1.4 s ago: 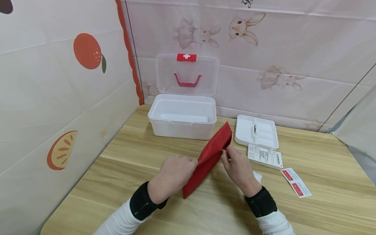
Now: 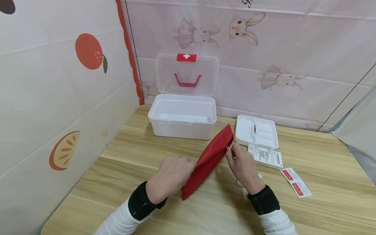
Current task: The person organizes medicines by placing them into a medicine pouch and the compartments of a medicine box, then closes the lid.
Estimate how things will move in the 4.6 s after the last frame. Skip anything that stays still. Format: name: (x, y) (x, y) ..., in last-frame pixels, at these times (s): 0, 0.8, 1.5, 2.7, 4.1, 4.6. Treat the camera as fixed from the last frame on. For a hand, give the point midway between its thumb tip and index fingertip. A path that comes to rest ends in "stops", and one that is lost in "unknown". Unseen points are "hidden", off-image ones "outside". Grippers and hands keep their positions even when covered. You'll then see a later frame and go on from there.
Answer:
red zippered medicine pouch: (208, 161) (208, 162) (208, 162) (209, 163) (212, 167) (213, 169)
left hand: (188, 168) (187, 168) (187, 169) (187, 171) (189, 178) (191, 180)
right hand: (226, 151) (228, 150) (230, 150) (236, 148) (240, 146) (241, 145)

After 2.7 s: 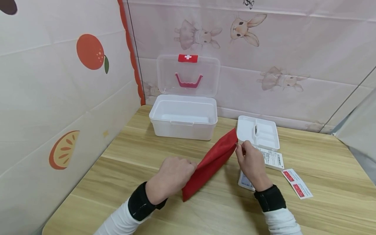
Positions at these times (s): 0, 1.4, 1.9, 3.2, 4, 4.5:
red zippered medicine pouch: (210, 164) (213, 168) (214, 169) (221, 170) (232, 156) (216, 159)
left hand: (188, 171) (190, 178) (192, 181) (207, 184) (211, 169) (198, 143)
right hand: (237, 149) (241, 147) (242, 146) (221, 156) (236, 146) (222, 160)

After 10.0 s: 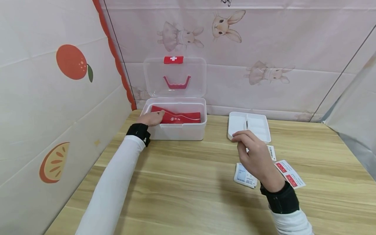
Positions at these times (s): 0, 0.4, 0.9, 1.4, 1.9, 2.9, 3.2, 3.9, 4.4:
left hand: (160, 113) (163, 114) (163, 117) (162, 114) (174, 107) (210, 163) (210, 163) (211, 167) (212, 170)
right hand: (233, 140) (235, 140) (236, 139) (235, 139) (234, 141) (216, 156) (218, 154) (251, 143) (253, 141)

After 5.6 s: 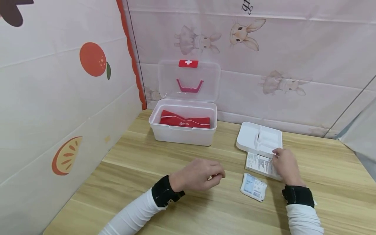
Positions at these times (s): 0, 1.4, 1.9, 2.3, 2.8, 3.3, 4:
white compartment tray: (260, 139) (249, 149) (227, 168) (216, 169) (207, 173) (209, 171) (210, 171)
left hand: (220, 177) (209, 158) (200, 151) (200, 152) (202, 153) stops
right hand: (270, 155) (275, 162) (249, 173) (238, 179) (228, 189) (225, 190) (225, 193)

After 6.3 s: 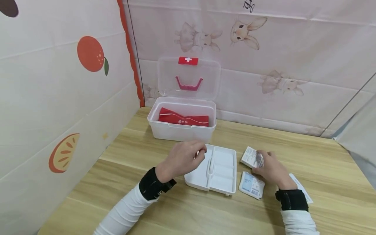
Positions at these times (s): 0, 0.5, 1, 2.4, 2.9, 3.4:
white printed medicine carton: (255, 159) (250, 149) (226, 155) (206, 148) (201, 156) (200, 157)
left hand: (201, 152) (203, 154) (214, 154) (201, 138) (199, 143) (197, 146)
right hand: (252, 161) (246, 148) (222, 152) (221, 178) (223, 182) (224, 183)

